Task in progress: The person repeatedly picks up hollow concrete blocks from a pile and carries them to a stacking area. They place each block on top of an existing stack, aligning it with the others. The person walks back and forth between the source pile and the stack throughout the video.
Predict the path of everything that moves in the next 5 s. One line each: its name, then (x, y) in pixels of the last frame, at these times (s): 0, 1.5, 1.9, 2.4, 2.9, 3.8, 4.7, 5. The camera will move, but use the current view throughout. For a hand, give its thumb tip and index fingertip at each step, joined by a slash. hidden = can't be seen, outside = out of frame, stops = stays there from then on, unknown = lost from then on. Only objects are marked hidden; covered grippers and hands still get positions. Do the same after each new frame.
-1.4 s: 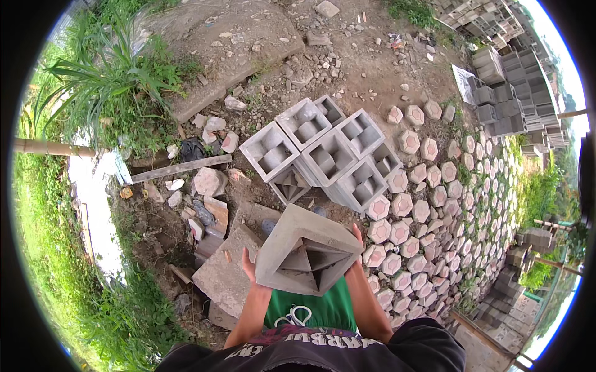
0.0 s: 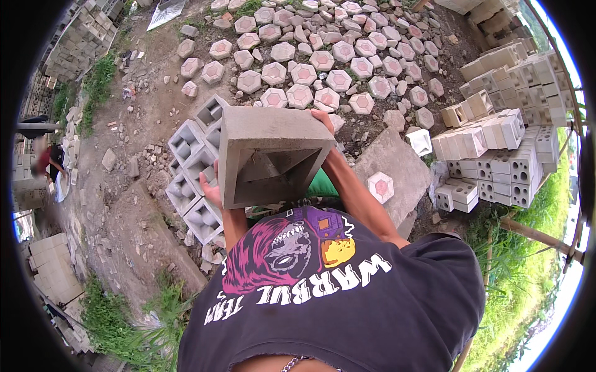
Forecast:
grey concrete block with star pattern: (275, 158) (385, 17) (399, 3) outside outside outside outside outside
left hand: (200, 175)/(216, 159) outside outside outside outside outside outside outside
right hand: (315, 110)/(306, 118) (417, 34)/(409, 27) (426, 21)/(420, 15) (439, 1)/outside outside outside outside outside

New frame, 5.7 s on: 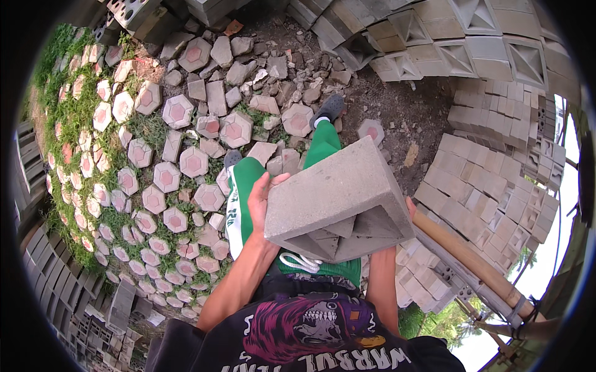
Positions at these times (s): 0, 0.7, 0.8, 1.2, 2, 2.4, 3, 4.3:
grey concrete block with star pattern: (337, 205) (395, 114) (387, 104) (364, 77) (353, 66) (351, 69) (347, 62) (353, 56)
left hand: (265, 174)/(285, 178) (375, 78)/(379, 78) (366, 70)/(371, 72) (347, 56)/(352, 58) (333, 48)/(341, 47) (327, 50)/(334, 51) (326, 46)/(335, 45) (333, 45)/(341, 43)
right hand: (408, 200)/(390, 188) (428, 111)/(416, 105) (421, 102)/(410, 96) (395, 76)/(387, 70) (381, 68)/(376, 62) (378, 69)/(373, 63) (375, 65)/(369, 62) (372, 58)/(374, 58)

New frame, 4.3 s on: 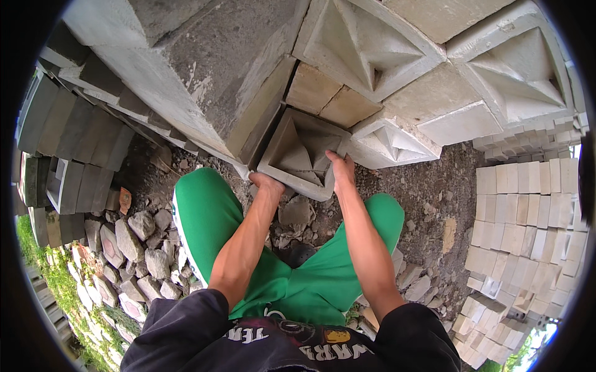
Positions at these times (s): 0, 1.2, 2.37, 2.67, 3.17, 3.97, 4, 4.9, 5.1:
grey concrete block with star pattern: (304, 153) (297, 145) (293, 150) (278, 144) (278, 138) (278, 138) (278, 138) hidden hidden
left hand: (253, 162)/(268, 147) (253, 155)/(268, 140) (257, 157)/(272, 143) (258, 152)/(275, 147) (256, 235)/(257, 239) (487, 303)/(479, 305) (486, 302)/(479, 304) (503, 321)/(500, 319) (495, 344)/(492, 342)
right hand: (328, 151)/(334, 145) (333, 141)/(334, 138) (317, 163)/(322, 157) (312, 160)/(325, 162) (307, 220)/(292, 220) (448, 329)/(440, 323) (456, 322)/(449, 316) (492, 334)/(486, 330) (483, 355)/(479, 351)

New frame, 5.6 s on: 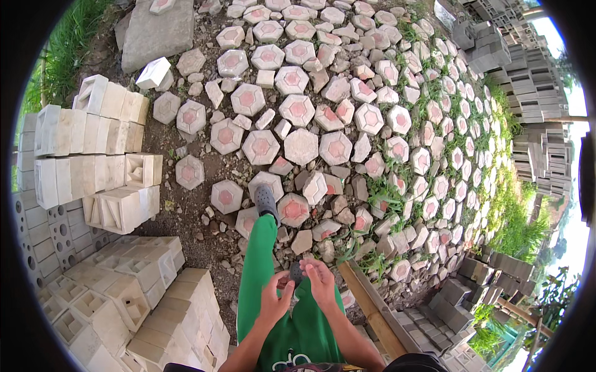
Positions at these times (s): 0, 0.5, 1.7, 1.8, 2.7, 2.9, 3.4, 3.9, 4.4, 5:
left hand: (293, 285)/(288, 275) (269, 158)/(265, 147) outside outside outside outside outside outside outside outside
right hand: (310, 266)/(306, 260) (304, 143)/(297, 143) outside outside outside outside outside outside outside outside

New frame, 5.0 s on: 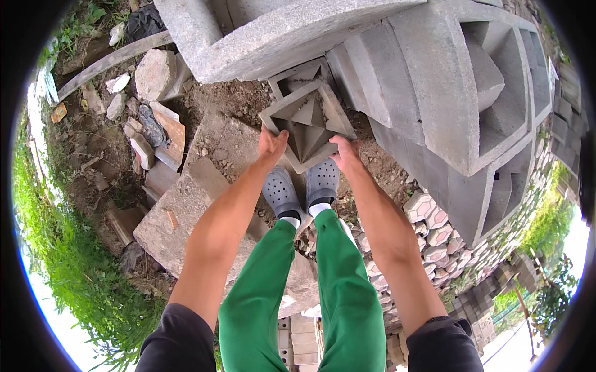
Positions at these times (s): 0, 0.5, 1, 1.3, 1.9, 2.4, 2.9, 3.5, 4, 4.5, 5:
darker grey concrete block with star pattern: (308, 125) (310, 241) hidden hidden hidden hidden hidden outside outside outside outside
left hand: (285, 132)/(272, 122) (261, 238)/(228, 204) unknown
right hand: (330, 139)/(340, 131) (345, 256)/(372, 227) unknown

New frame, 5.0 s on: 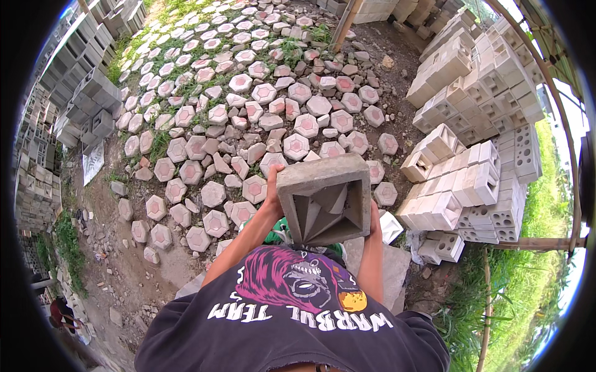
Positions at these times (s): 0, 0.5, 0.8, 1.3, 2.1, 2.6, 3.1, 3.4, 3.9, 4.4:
darker grey concrete block with star pattern: (326, 202) (355, 166) (368, 128) (369, 77) (392, 49) (409, 52) (423, 44) (422, 34) (421, 30) (428, 28)
left hand: (280, 164)/(305, 168) (332, 117)/(348, 131) (350, 81)/(363, 94) (354, 38)/(365, 52) (372, 26)/(382, 33) (393, 27)/(402, 35) (406, 22)/(414, 30) (403, 14)/(411, 19) (397, 16)/(403, 20) (409, 14)/(415, 19)
right hand: (368, 191)/(352, 191) (390, 175)/(377, 172) (396, 145)/(385, 143) (397, 98)/(390, 99) (415, 56)/(406, 60) (427, 64)/(419, 66) (438, 56)/(432, 56) (437, 44)/(432, 45) (431, 33)/(428, 36) (438, 32)/(435, 34)

